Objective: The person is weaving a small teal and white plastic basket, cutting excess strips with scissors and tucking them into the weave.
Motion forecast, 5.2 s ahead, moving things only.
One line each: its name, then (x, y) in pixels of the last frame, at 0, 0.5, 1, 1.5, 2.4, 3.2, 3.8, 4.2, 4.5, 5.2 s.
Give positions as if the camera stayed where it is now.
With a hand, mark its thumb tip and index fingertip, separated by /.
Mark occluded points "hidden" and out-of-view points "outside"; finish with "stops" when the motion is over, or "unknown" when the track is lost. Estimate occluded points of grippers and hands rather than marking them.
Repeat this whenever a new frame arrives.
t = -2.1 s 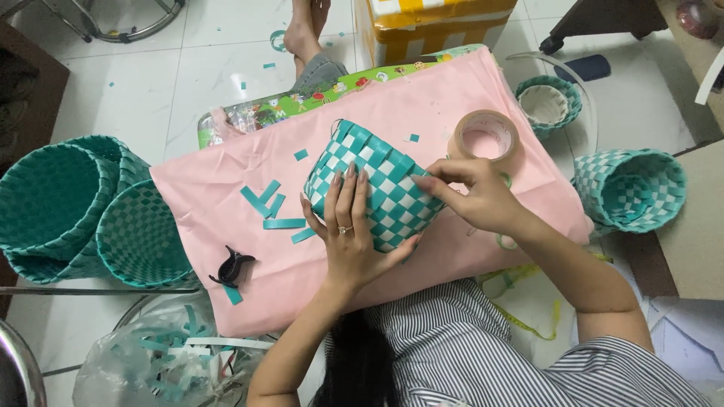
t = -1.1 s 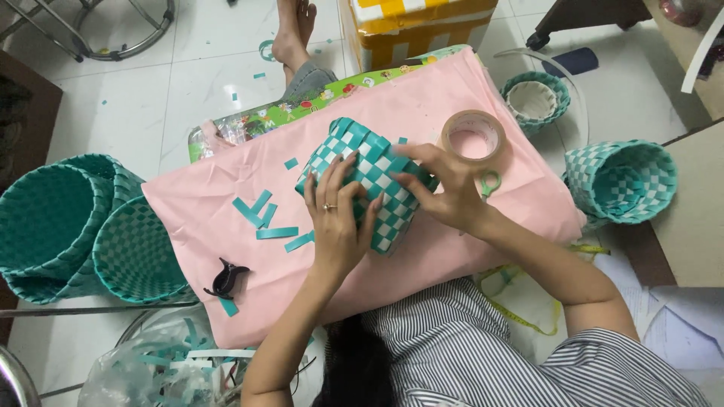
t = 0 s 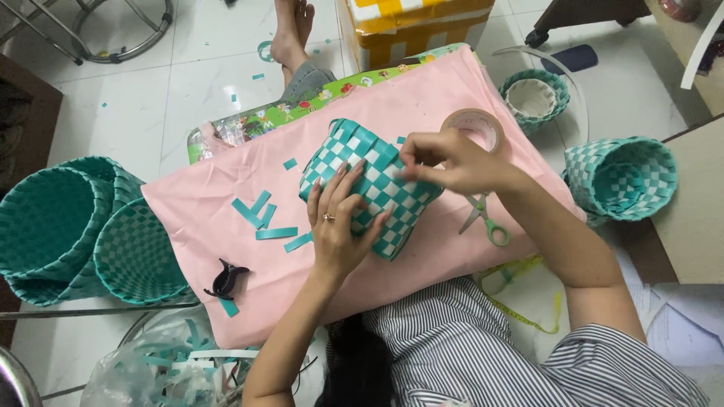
small teal and white woven basket: (369, 187) (371, 186) (367, 186) (368, 187) (375, 188) (375, 186) (380, 187) (382, 188) stops
green-handled scissors: (481, 209) (481, 209) (481, 209) (481, 209) (481, 209) (483, 215) (473, 263) (434, 259) (427, 252) (429, 248)
left hand: (390, 207)/(367, 201) (388, 204)/(366, 200) (395, 202)/(382, 199) (391, 196)/(382, 196) (393, 197)/(388, 204) (382, 191)/(382, 197) (390, 200)/(389, 205) stops
right hand: (402, 170)/(410, 170) (413, 149)/(414, 163) (392, 178)/(387, 158) (398, 173)/(391, 140) (409, 207)/(412, 148) (505, 229)/(498, 194) (478, 281)/(460, 247) (434, 283)/(427, 254) (425, 276)/(416, 249) (429, 266)/(419, 245)

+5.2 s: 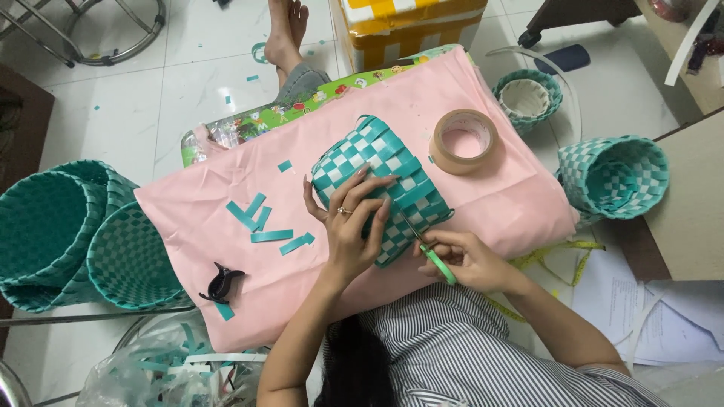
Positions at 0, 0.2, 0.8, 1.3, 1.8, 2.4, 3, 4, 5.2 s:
green-handled scissors: (425, 248) (426, 245) (425, 246) (425, 244) (468, 207) hidden hidden hidden (463, 214)
left hand: (389, 200)/(390, 206) (392, 201)/(395, 208) (388, 202)/(389, 206) (396, 204)/(395, 210) (370, 195)/(377, 204) (393, 213)/(391, 219) (392, 208)/(393, 214) (387, 209)/(389, 214) (421, 232)/(391, 189)
right hand: (425, 266)/(415, 245) (425, 265)/(416, 251) (423, 266)/(417, 254) (421, 266)/(415, 252) (476, 234)/(474, 180) (411, 189)/(418, 180) (417, 183)/(424, 182) (424, 189)/(413, 187) (429, 187)/(433, 187)

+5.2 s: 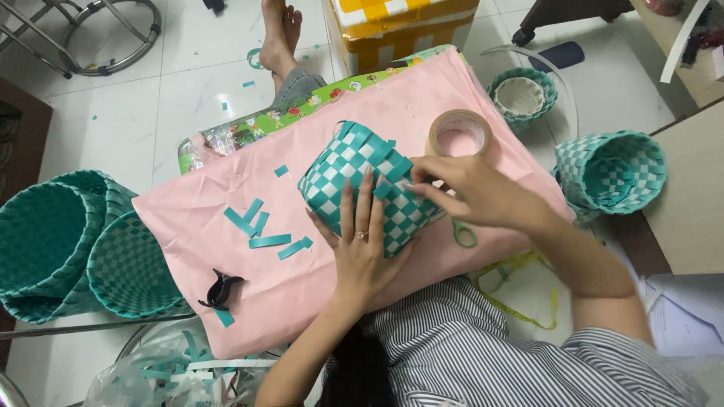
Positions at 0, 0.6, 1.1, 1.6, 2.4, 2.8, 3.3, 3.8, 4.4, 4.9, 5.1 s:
small teal and white woven basket: (369, 189) (363, 192) (370, 187) (362, 196) (390, 226) (387, 228) (384, 230) (387, 232) (379, 229) (377, 214) (377, 214)
left hand: (413, 231)/(381, 189) (412, 229)/(384, 192) (389, 192)/(378, 128) (406, 226)/(402, 155) (383, 228)/(371, 224) (383, 226)/(369, 224) (379, 229)/(372, 224) (381, 241)/(376, 235) (369, 224)/(373, 197) (416, 226)/(360, 159) (411, 227)/(362, 163)
right hand: (417, 186)/(422, 186) (411, 190)/(419, 190) (397, 183)/(388, 167) (404, 183)/(411, 182) (394, 207)/(398, 203) (397, 206)/(403, 200) (396, 214)/(396, 207) (393, 220)/(406, 218) (395, 210)/(393, 201) (392, 194)/(403, 195) (390, 197)/(402, 199)

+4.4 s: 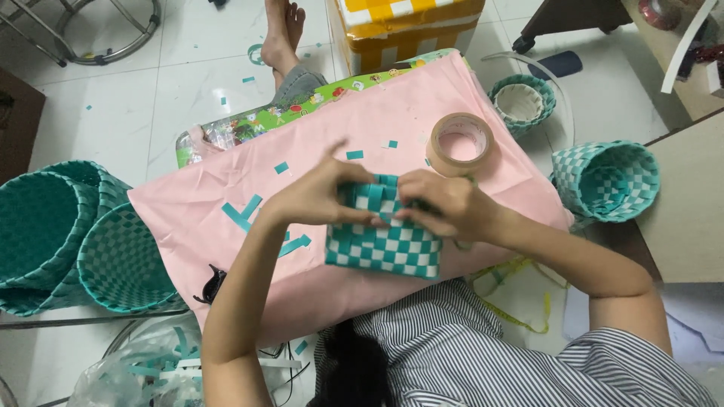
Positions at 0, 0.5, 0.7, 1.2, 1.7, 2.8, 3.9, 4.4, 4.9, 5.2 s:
small teal and white woven basket: (384, 226) (382, 211) (381, 211) (381, 212) (387, 212) (384, 223) (346, 164) (323, 128) (332, 128) (335, 129)
left hand: (373, 221)/(377, 194) (419, 224)/(365, 156) (415, 225)/(367, 159) (423, 226)/(359, 155) (425, 239)/(361, 153) (382, 209)/(370, 208) (321, 142)/(296, 87) (338, 168)/(279, 113) (350, 172)/(300, 119) (352, 175)/(306, 121)
right hand: (401, 208)/(399, 198) (398, 192)/(409, 193) (396, 194)/(408, 196) (406, 197)/(391, 191) (410, 198)/(392, 197) (417, 209)/(388, 207) (367, 138)/(365, 142) (372, 106)/(368, 111) (332, 159)/(335, 138) (361, 134)/(364, 124)

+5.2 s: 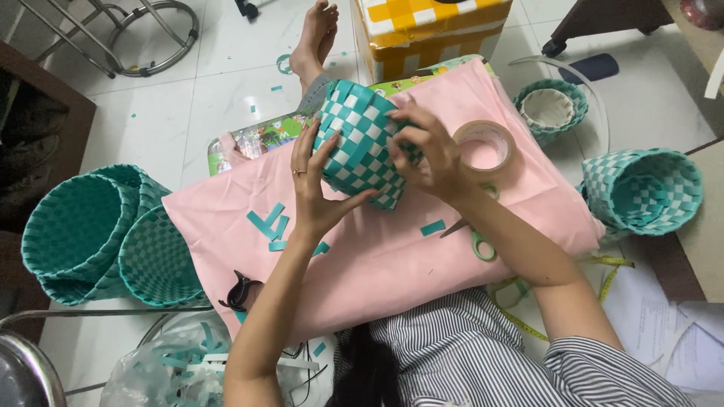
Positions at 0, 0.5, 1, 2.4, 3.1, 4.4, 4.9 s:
left hand: (379, 186)/(337, 134) (398, 183)/(344, 131) (386, 188)/(342, 129) (383, 187)/(341, 123) (376, 191)/(331, 125) (394, 177)/(349, 122) (394, 182)/(346, 123)
right hand: (389, 147)/(392, 138) (386, 143)/(390, 145) (387, 158)/(392, 165) (372, 143)/(380, 147) (371, 155)/(366, 152) (364, 150)/(369, 148) (366, 162)/(356, 157)

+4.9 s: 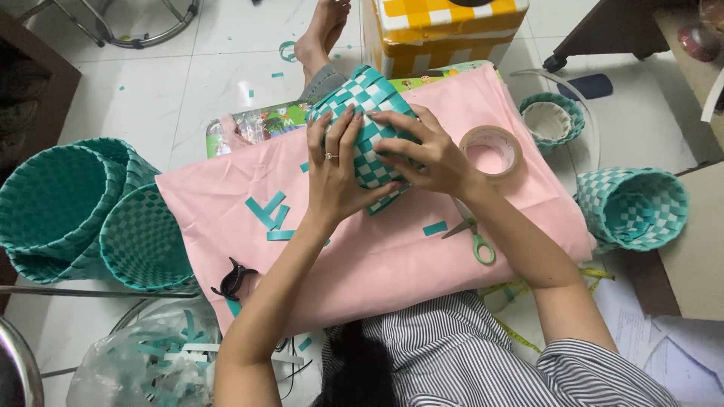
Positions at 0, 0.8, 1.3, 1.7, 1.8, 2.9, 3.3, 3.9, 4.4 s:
small teal and white woven basket: (364, 136) (369, 138) (368, 135) (375, 139) (376, 139) (364, 136) (355, 131) (302, 185) (295, 205)
left hand: (402, 177)/(362, 113) (400, 182)/(372, 116) (400, 181)/(376, 116) (410, 178)/(386, 110) (409, 177)/(385, 108) (408, 177)/(373, 110) (392, 166)/(348, 112) (326, 199)/(320, 167) (289, 181)/(308, 156)
right hand: (380, 153)/(372, 147) (369, 163)/(384, 145) (387, 155)/(407, 158) (394, 154)/(408, 159) (400, 153)/(411, 163) (378, 145)/(378, 128) (384, 149)/(397, 121) (331, 221)/(324, 150) (326, 212)/(328, 154)

